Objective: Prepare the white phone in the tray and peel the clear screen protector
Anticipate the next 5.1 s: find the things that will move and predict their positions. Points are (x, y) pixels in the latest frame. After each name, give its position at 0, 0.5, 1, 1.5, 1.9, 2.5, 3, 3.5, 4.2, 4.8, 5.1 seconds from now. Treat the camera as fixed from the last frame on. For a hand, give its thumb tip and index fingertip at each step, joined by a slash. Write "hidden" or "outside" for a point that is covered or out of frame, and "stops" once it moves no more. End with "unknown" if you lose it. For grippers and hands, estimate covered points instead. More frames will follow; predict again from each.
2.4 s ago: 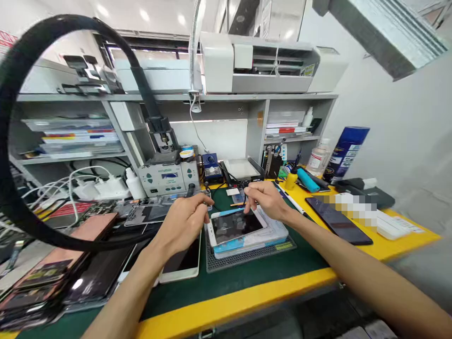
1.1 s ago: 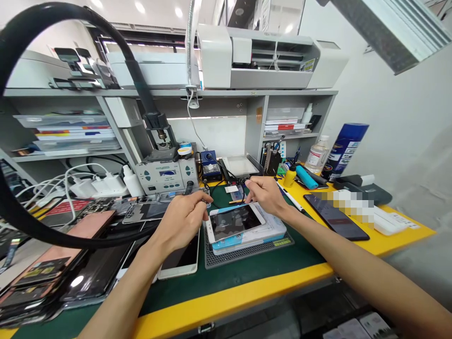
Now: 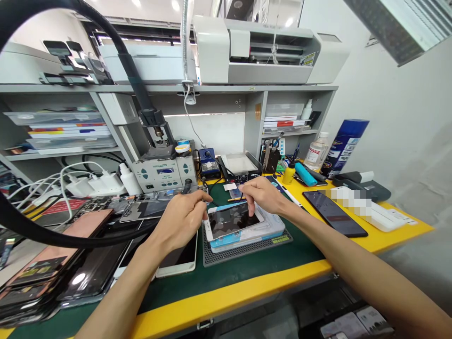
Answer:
left hand: (202, 202)/(212, 208) (202, 202)/(212, 208) (202, 203)/(212, 208) (202, 202)/(213, 209) (203, 205)/(213, 214) (204, 204)/(213, 214) (219, 217)/(233, 212) (214, 217)/(226, 228) (210, 216)/(225, 230) (210, 219)/(219, 239) (201, 212)/(213, 226)
right hand: (239, 187)/(252, 208) (239, 187)/(255, 203) (239, 193)/(256, 210) (244, 192)/(262, 205) (240, 193)/(258, 210) (244, 186)/(259, 205) (246, 175)/(252, 194) (245, 177)/(253, 194) (243, 177)/(252, 196) stops

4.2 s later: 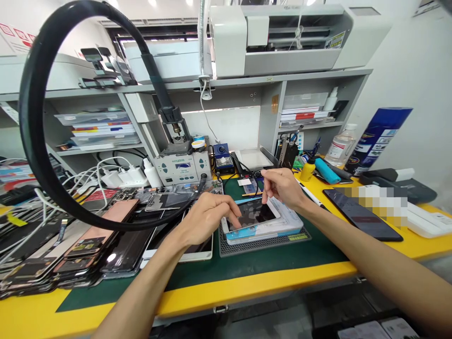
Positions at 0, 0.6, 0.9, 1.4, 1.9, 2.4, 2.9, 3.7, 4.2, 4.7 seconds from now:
left hand: (226, 209)/(241, 223) (226, 212)/(235, 231) (218, 205)/(230, 218) (219, 200)/(228, 210) stops
right hand: (260, 172)/(268, 191) (259, 173)/(268, 191) (259, 175)/(269, 193) (250, 188)/(261, 211) (253, 183)/(263, 206) (257, 181)/(270, 199) (251, 188)/(264, 207) (255, 182)/(268, 200) stops

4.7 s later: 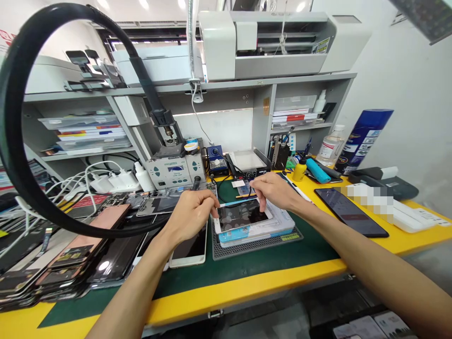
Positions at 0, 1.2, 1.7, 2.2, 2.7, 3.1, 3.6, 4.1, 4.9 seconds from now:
left hand: (210, 202)/(218, 214) (214, 205)/(224, 213) (215, 206)/(225, 214) (214, 205)/(224, 213) (214, 207)/(224, 214) (215, 206)/(225, 213) (213, 200)/(219, 204) (211, 205)/(212, 214) (217, 204)/(216, 201)
right hand: (250, 184)/(262, 200) (243, 189)/(257, 208) (248, 186)/(262, 205) (243, 190)/(258, 208) (247, 189)/(261, 204) (243, 190)/(258, 208) (250, 209)/(270, 202) (252, 213)/(265, 209) (261, 213)/(272, 206)

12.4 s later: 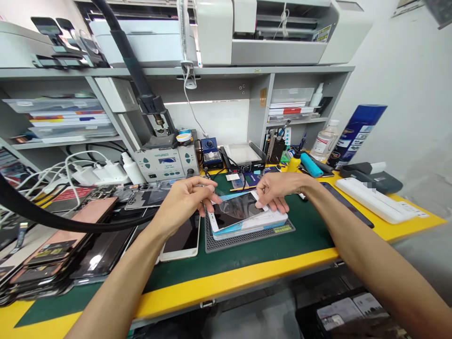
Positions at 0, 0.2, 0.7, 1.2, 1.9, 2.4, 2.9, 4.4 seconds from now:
white smartphone: (237, 210) (237, 210) (237, 210) (236, 211) (237, 210) (236, 211) (237, 210) (226, 212)
left hand: (217, 187)/(217, 187) (218, 187)/(217, 187) (217, 186)/(216, 187) (217, 188)/(217, 189) (219, 187)/(218, 189) (219, 188)/(218, 189) (220, 189)/(218, 191) (211, 195)/(203, 202)
right hand: (259, 210)/(267, 205) (248, 201)/(266, 203) (250, 203)/(268, 205) (263, 216)/(266, 205) (245, 203)/(267, 203) (262, 217)/(266, 204) (261, 219)/(267, 204) (255, 224)/(243, 200)

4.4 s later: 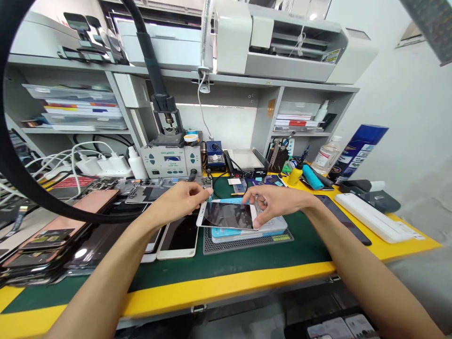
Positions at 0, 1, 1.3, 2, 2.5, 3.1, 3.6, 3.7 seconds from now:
clear screen protector: (228, 213) (227, 210) (227, 208) (221, 200) (223, 201) (224, 205) stops
left hand: (214, 197)/(205, 203) (214, 188)/(208, 195) (216, 184)/(211, 188) (202, 183)/(200, 187) (205, 191)/(200, 191) (207, 195)/(199, 193) stops
right hand: (255, 230)/(244, 205) (251, 219)/(244, 206) (246, 204)/(244, 205) (245, 201)/(241, 202) (244, 201)/(240, 200) (244, 203)/(238, 201) (245, 207)/(237, 201) (245, 208)/(237, 201)

